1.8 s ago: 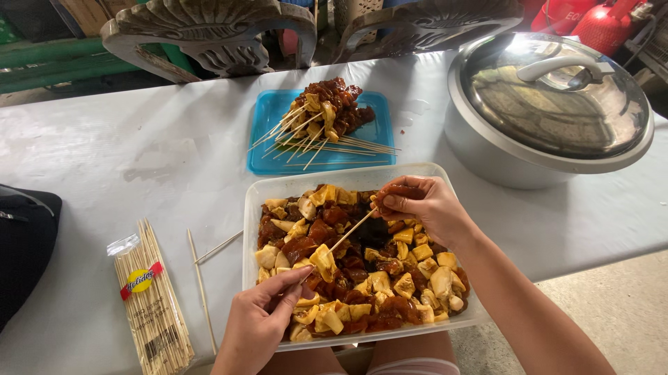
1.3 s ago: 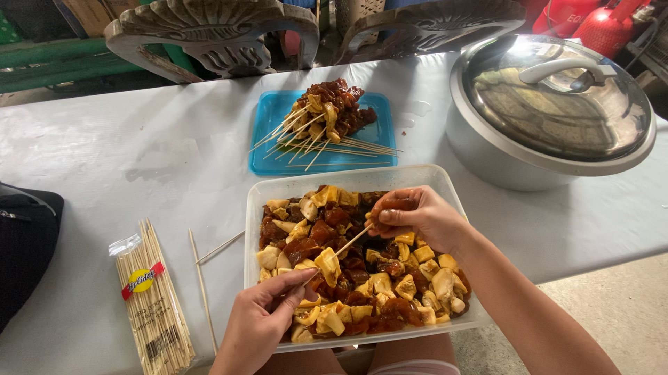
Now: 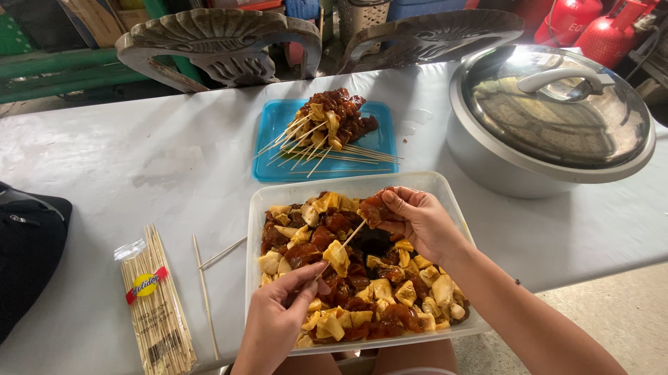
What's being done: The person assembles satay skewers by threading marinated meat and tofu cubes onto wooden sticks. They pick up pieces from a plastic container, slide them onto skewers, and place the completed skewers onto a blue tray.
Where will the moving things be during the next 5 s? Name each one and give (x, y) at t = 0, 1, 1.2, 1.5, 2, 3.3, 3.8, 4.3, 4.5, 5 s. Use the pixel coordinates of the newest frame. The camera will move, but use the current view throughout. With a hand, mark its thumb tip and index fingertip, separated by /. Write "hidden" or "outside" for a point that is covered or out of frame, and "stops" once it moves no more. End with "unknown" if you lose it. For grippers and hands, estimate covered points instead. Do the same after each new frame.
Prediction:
wooden skewer with meat and tofu: (345, 244) (364, 225) (331, 218) (321, 224) (321, 227) (345, 248) (341, 243) stops
marinated meat piece: (375, 209) (365, 214) (331, 211) (321, 221) (323, 225) (344, 249) (339, 243) stops
marinated meat piece: hidden hidden hidden hidden (390, 221) (399, 192) (402, 187) (397, 189) (396, 192) (389, 202)
left hand: (315, 286)/(323, 264) (341, 259)/(348, 239) (310, 261)/(318, 240) (297, 267)/(302, 246) (296, 274)/(302, 252) (310, 292)/(320, 270) (306, 285)/(316, 264) stops
right hand: (390, 193)/(375, 199) (373, 207)/(360, 209) (385, 249)/(374, 239) (392, 257)/(381, 249) (399, 251)/(384, 238) (393, 192)/(396, 185) (396, 187)/(399, 183) (393, 189)/(393, 189) (393, 188)/(389, 191) (387, 197)/(381, 203)

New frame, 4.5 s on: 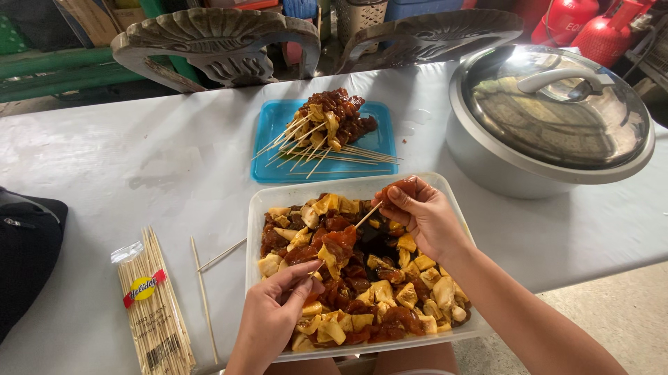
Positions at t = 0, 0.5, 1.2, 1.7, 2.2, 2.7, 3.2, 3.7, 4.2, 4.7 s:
marinated meat piece: (398, 193) (391, 202) (375, 207) (375, 212) (359, 225) (352, 219) (351, 216) (361, 227) stops
marinated meat piece: hidden hidden hidden hidden hidden hidden (380, 227) (391, 203) (391, 194) (382, 200)
right hand: (395, 189)/(391, 191) (389, 197)/(383, 203) (385, 202)/(371, 204) (388, 199)/(376, 202) (374, 208)/(356, 209) (396, 290)/(380, 274) (385, 235)/(373, 227) (397, 196)/(381, 196) (398, 191)/(390, 189) (392, 195)/(379, 199)

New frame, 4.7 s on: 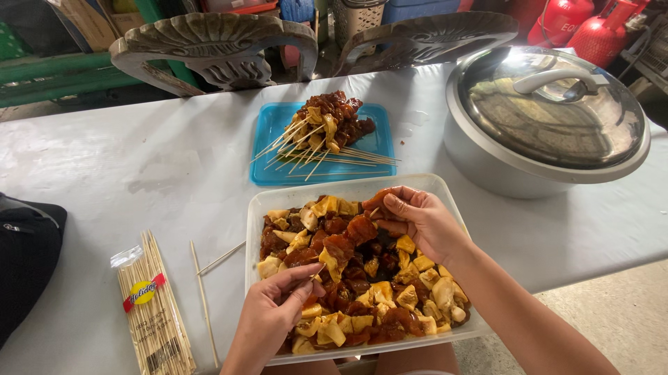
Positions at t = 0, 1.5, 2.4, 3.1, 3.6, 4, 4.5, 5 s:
marinated meat piece: (360, 230) (348, 221) (352, 223) (350, 223) (350, 224) (349, 223) (358, 229) (361, 232)
marinated meat piece: (380, 202) (356, 207) (361, 210) (358, 209) (359, 211) (359, 210) (367, 218) (371, 220)
marinated meat piece: hidden hidden hidden hidden hidden (368, 246) (389, 198) (390, 194)
right hand: (389, 197)/(377, 201) (385, 257)/(371, 247) (365, 265)/(352, 244) (362, 268)/(349, 245) (359, 275)/(352, 252) (375, 253)/(373, 252) (395, 190)/(390, 186) (396, 189)/(397, 184)

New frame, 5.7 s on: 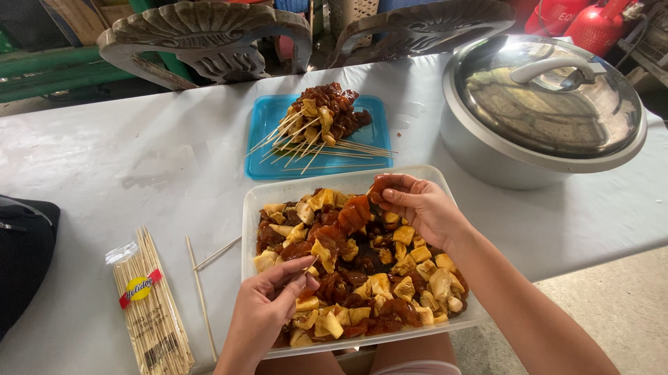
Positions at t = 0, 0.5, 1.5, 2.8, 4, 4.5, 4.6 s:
wooden skewer with meat and tofu: (337, 233) (340, 236) (342, 235) (340, 234) (366, 209) stops
marinated meat piece: (383, 189) (391, 181) (387, 184) (376, 194) (390, 165) stops
right hand: (387, 189)/(378, 180) (392, 182)/(387, 176) (393, 182)/(384, 177) (386, 183)/(372, 188) (371, 203)/(363, 192) (369, 205)/(360, 197) (369, 205)/(359, 196)

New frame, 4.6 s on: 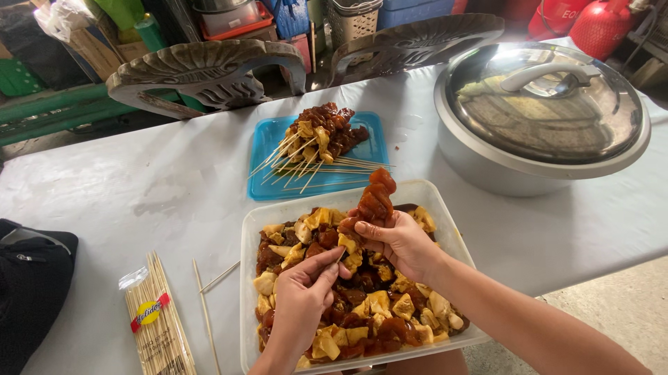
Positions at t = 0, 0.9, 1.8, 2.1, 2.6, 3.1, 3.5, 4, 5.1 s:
wooden skewer with meat and tofu: (361, 224) (362, 227) (312, 109) (323, 120) (318, 119) hidden hidden hidden hidden
marinated meat piece: (382, 180) (383, 184) (332, 86) hidden hidden hidden hidden hidden hidden
bunch of bare wooden skewers: (352, 166) (352, 166) (352, 166) (352, 166) (352, 166) (359, 171) (359, 168) (359, 164) (243, 231)
left hand: (335, 267)/(341, 248) (337, 271)/(343, 252) (289, 123)/(298, 115) (311, 126)/(312, 121) (347, 161)/(358, 160) (353, 175)/(355, 174) (352, 178)/(352, 178) (360, 170)/(359, 173) (223, 214)/(227, 208)
right hand: (360, 223)/(351, 215) (376, 200)/(368, 191) (361, 239)/(354, 230) (363, 240)/(356, 231) (362, 246)/(356, 237) (361, 246)/(354, 237) (360, 244)/(356, 236) (362, 243)/(357, 237) (382, 232)/(379, 223)

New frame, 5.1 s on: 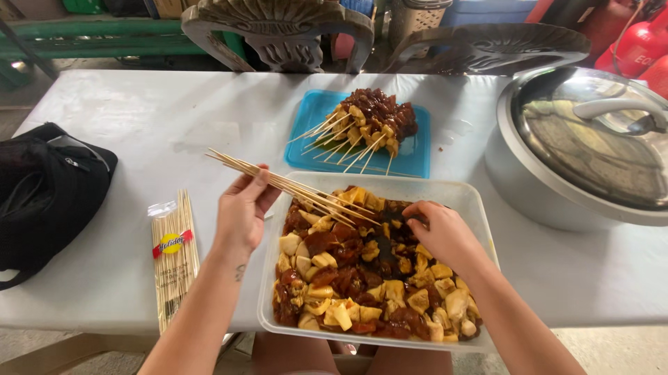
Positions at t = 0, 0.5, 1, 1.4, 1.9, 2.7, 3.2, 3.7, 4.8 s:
bunch of bare wooden skewers: (292, 187) (308, 188) (314, 193) (321, 194) stops
bare wooden skewer: hidden hidden hidden hidden (300, 183) (277, 152) (321, 217) (332, 193) (371, 233)
bare wooden skewer: hidden hidden hidden (282, 202) (291, 196) (309, 182) (291, 204) stops
yellow tofu piece: hidden hidden hidden (397, 238) (396, 236) (397, 235) (397, 211) (416, 189) (421, 189)
left hand: (264, 171)/(267, 167) (277, 166)/(277, 168) (289, 181)/(283, 178) (263, 196)/(268, 200) (294, 180)/(303, 168) (251, 134)/(268, 123) (282, 204)/(305, 203) (323, 255)/(332, 246) (329, 274)/(347, 245)
right hand: (411, 222)/(408, 213) (411, 233)/(403, 225) (414, 252)/(395, 246) (403, 232)/(385, 229) (400, 230)/(386, 226) (400, 229)/(387, 226) (399, 209)/(397, 202) (425, 186)/(415, 184) (429, 183)/(420, 184)

